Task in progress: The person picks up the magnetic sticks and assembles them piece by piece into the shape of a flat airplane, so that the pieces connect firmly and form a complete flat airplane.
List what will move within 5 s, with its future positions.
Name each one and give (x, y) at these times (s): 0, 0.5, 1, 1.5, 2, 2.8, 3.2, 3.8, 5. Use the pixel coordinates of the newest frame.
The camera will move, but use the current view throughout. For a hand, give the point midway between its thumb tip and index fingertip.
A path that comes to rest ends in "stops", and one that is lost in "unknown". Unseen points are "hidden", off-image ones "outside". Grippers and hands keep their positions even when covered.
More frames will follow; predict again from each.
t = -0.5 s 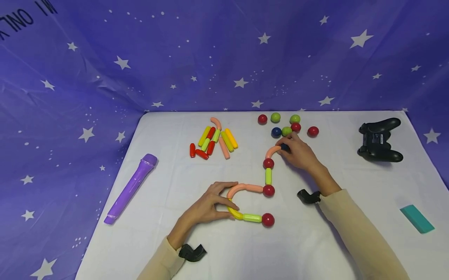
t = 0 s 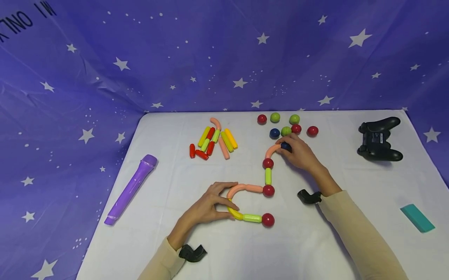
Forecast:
orange-yellow magnetic stick: (231, 138) (231, 138) (231, 138) (231, 138) (231, 138) (231, 138) (238, 140) (274, 136) (286, 167)
right hand: (277, 148) (278, 149) (279, 150) (280, 150) (278, 147) (238, 146) (241, 149) (275, 145) (283, 177)

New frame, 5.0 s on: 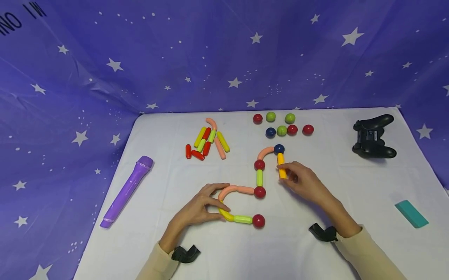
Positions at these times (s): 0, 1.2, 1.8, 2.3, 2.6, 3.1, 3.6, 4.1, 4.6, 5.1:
red magnetic ball: (308, 130) (290, 189) (283, 185) (281, 186) (284, 187) (284, 187) (284, 187) (284, 187) (289, 188) (288, 191)
short red magnetic stick: (198, 155) (198, 155) (198, 155) (198, 155) (197, 154) (196, 158) (244, 170) (275, 189) stops
right hand: (279, 176) (284, 188) (276, 187) (274, 188) (278, 176) (280, 172) (281, 172) (284, 172) (284, 174) (283, 177)

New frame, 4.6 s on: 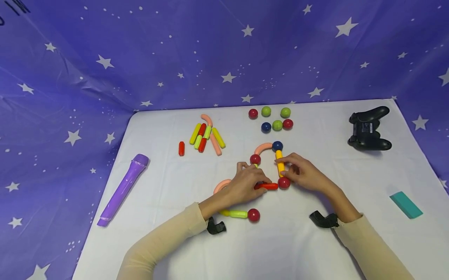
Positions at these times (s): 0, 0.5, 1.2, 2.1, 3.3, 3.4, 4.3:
magnetic stick and ball assembly: (247, 184) (247, 184) (249, 185) (246, 175) stops
curved pink magnetic stick: (262, 147) (262, 147) (262, 147) (259, 139) stops
orange-yellow magnetic stick: (281, 163) (281, 166) (282, 167) (276, 156) stops
red magnetic ball: (284, 183) (283, 186) (283, 187) (278, 174) stops
short red magnetic stick: (269, 186) (268, 186) (268, 186) (264, 174) stops
left hand: (268, 188) (267, 188) (241, 218) (232, 201) (228, 184) (228, 184) (228, 189)
right hand: (279, 169) (279, 173) (280, 173) (274, 161) (273, 166) stops

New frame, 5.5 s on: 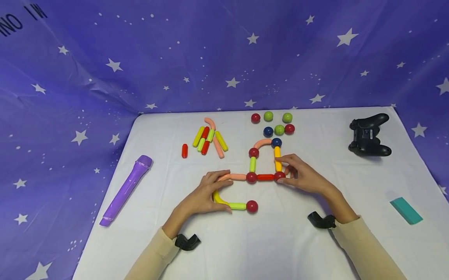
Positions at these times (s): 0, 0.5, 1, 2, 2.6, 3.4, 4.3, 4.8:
short red magnetic stick: (184, 151) (184, 149) (189, 159) (252, 222) stops
red magnetic ball: (290, 129) (290, 129) (290, 129) (290, 129) (290, 129) (284, 122) (298, 160) (260, 240)
left hand: (230, 196) (186, 149) (188, 157) (251, 225) (252, 226) (251, 226) (236, 209) (231, 209)
right hand: (276, 172) (277, 172) (277, 171) (277, 171) (283, 154) (284, 123) (293, 158) (250, 241)

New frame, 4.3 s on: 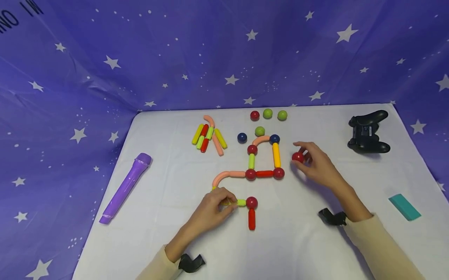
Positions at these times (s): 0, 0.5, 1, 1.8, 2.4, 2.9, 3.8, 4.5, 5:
magnetic stick and ball assembly: (248, 175) (249, 174) (248, 174) (248, 175) (248, 175) (248, 174) (248, 168) stops
curved pink magnetic stick: (260, 139) (260, 139) (260, 139) (260, 139) (260, 139) (260, 139) (260, 133) stops
orange-yellow magnetic stick: (276, 156) (276, 156) (276, 156) (276, 156) (276, 156) (276, 156) (276, 147) stops
red magnetic ball: (279, 173) (279, 173) (279, 173) (279, 173) (279, 173) (278, 174) (278, 164) stops
short red magnetic stick: (265, 173) (265, 173) (265, 173) (265, 173) (265, 173) (265, 173) (264, 166) stops
short red magnetic stick: (252, 219) (252, 219) (250, 218) (252, 215) (252, 217) (252, 219) (249, 213) (251, 207) (251, 207)
red magnetic ball: (297, 158) (259, 237) (257, 239) (256, 234) (253, 237) (253, 237) (247, 230) (250, 223) (252, 223)
left hand: (236, 206) (231, 206) (231, 205) (231, 206) (231, 206) (231, 206) (234, 197) (235, 192) (235, 193)
right hand: (292, 155) (249, 238) (245, 242) (247, 239) (246, 239) (269, 182) (273, 165) stops

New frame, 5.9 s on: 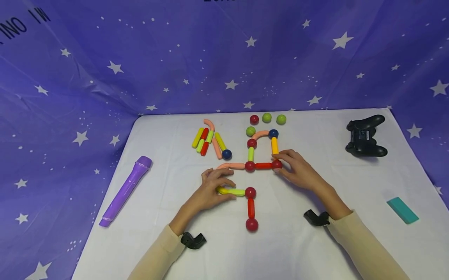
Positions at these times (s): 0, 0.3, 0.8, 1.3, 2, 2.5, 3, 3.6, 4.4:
curved pink magnetic stick: (210, 124) (210, 124) (210, 123) (213, 126) (214, 128) (247, 216) (254, 241) stops
left hand: (233, 192) (210, 160) (207, 128) (213, 128) (213, 133) (247, 223) (255, 249) (254, 251) (248, 229)
right hand: (274, 165) (285, 164) (292, 169) stops

